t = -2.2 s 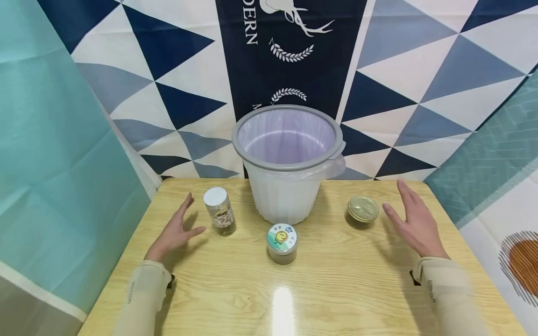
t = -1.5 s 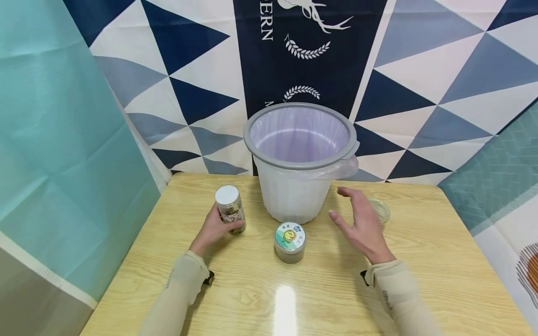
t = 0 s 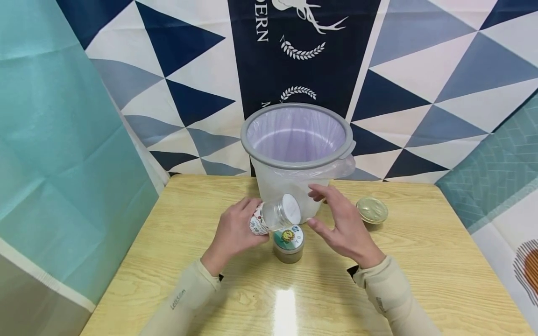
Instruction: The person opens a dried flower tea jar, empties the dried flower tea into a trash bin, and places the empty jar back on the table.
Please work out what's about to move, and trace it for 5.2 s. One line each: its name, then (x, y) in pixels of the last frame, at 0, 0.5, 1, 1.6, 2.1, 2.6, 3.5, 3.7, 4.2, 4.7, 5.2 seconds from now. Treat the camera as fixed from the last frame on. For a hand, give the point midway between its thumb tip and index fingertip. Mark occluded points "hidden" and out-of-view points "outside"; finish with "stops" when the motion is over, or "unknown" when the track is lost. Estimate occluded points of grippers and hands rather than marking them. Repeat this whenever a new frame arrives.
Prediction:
clear jar with floral label: (269, 217) (276, 220) (277, 222) stops
round white jar lid: (290, 209) (298, 214) (300, 216) (302, 216) (303, 219) (301, 218) (305, 218) (306, 219) (302, 223) stops
left hand: (273, 220) (280, 223) (281, 225) (281, 224) (281, 224) (282, 223) (287, 226) (288, 228) (285, 232) stops
right hand: (318, 201) (307, 208) (303, 215) (304, 216) (304, 218) (304, 218) (309, 213) (307, 214) (302, 218) (305, 218) (305, 220)

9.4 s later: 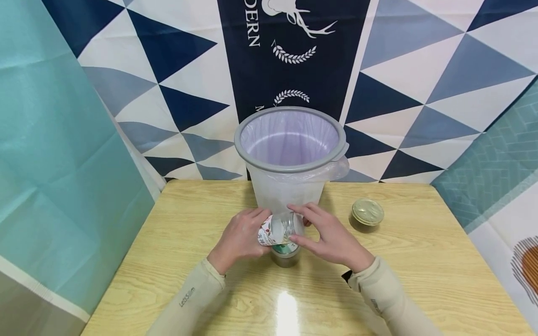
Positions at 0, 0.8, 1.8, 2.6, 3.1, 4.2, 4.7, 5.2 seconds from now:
round white jar lid: (298, 225) (299, 227) (303, 226) (317, 222) (331, 221) (331, 225) (329, 232) (327, 240)
left hand: (279, 234) (280, 234) (278, 232) (274, 228) (270, 225) stops
right hand: (298, 223) (298, 225) (305, 229) (319, 221) (331, 219) (333, 225) (332, 233) (330, 242)

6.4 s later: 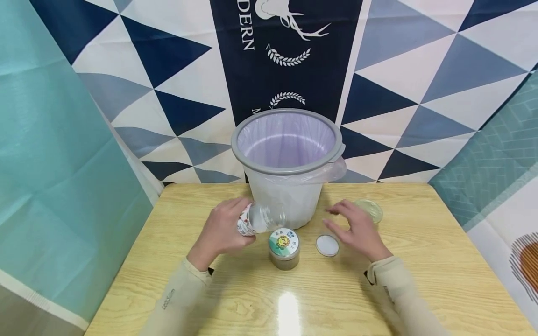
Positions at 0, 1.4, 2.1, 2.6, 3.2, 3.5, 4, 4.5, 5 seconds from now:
clear jar with floral label: (256, 218) (223, 143) (235, 103) (239, 97) (245, 92) (245, 92) (246, 90) stops
left hand: (263, 221) (231, 147) (237, 105) (243, 98) (252, 86) (251, 86) (252, 83) (252, 79) (253, 75)
right hand: (334, 215) (318, 164) stops

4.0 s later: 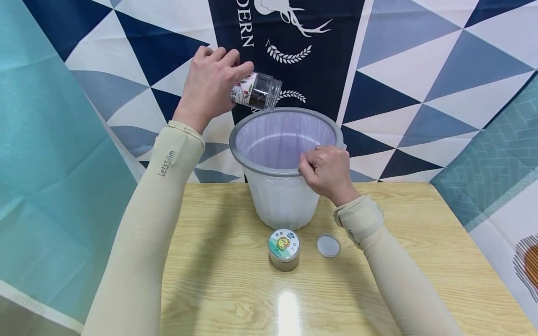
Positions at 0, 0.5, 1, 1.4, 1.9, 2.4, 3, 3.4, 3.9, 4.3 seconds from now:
clear jar with floral label: (245, 88) (246, 86) (247, 85) (246, 84) (244, 84) (244, 83) (246, 83) (246, 83) (251, 81) (256, 81)
dark dried flower tea: (258, 97) (259, 100) (260, 100) (258, 99) (257, 100) (256, 102) (275, 123) hidden hidden hidden
left hand: (251, 81) (251, 77) (253, 72) (251, 66) (248, 65) (250, 65) (253, 63) (254, 64) (259, 63) (270, 67)

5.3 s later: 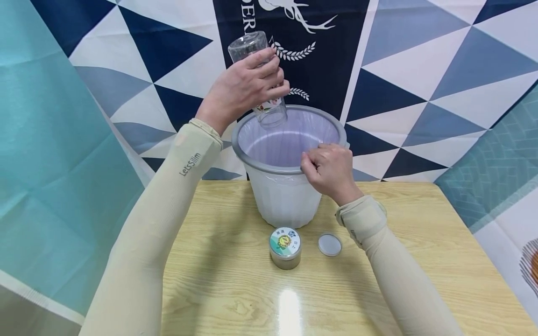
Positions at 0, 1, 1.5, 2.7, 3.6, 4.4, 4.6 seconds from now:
clear jar with floral label: (261, 82) (262, 86) (255, 96) (217, 113) (205, 154) (224, 196) (223, 198)
left hand: (279, 74) (279, 81) (264, 89) (227, 115) (221, 160) (238, 196) (238, 199)
right hand: (321, 164) (321, 164) (322, 163) (322, 164) (306, 149) (235, 198) (233, 205)

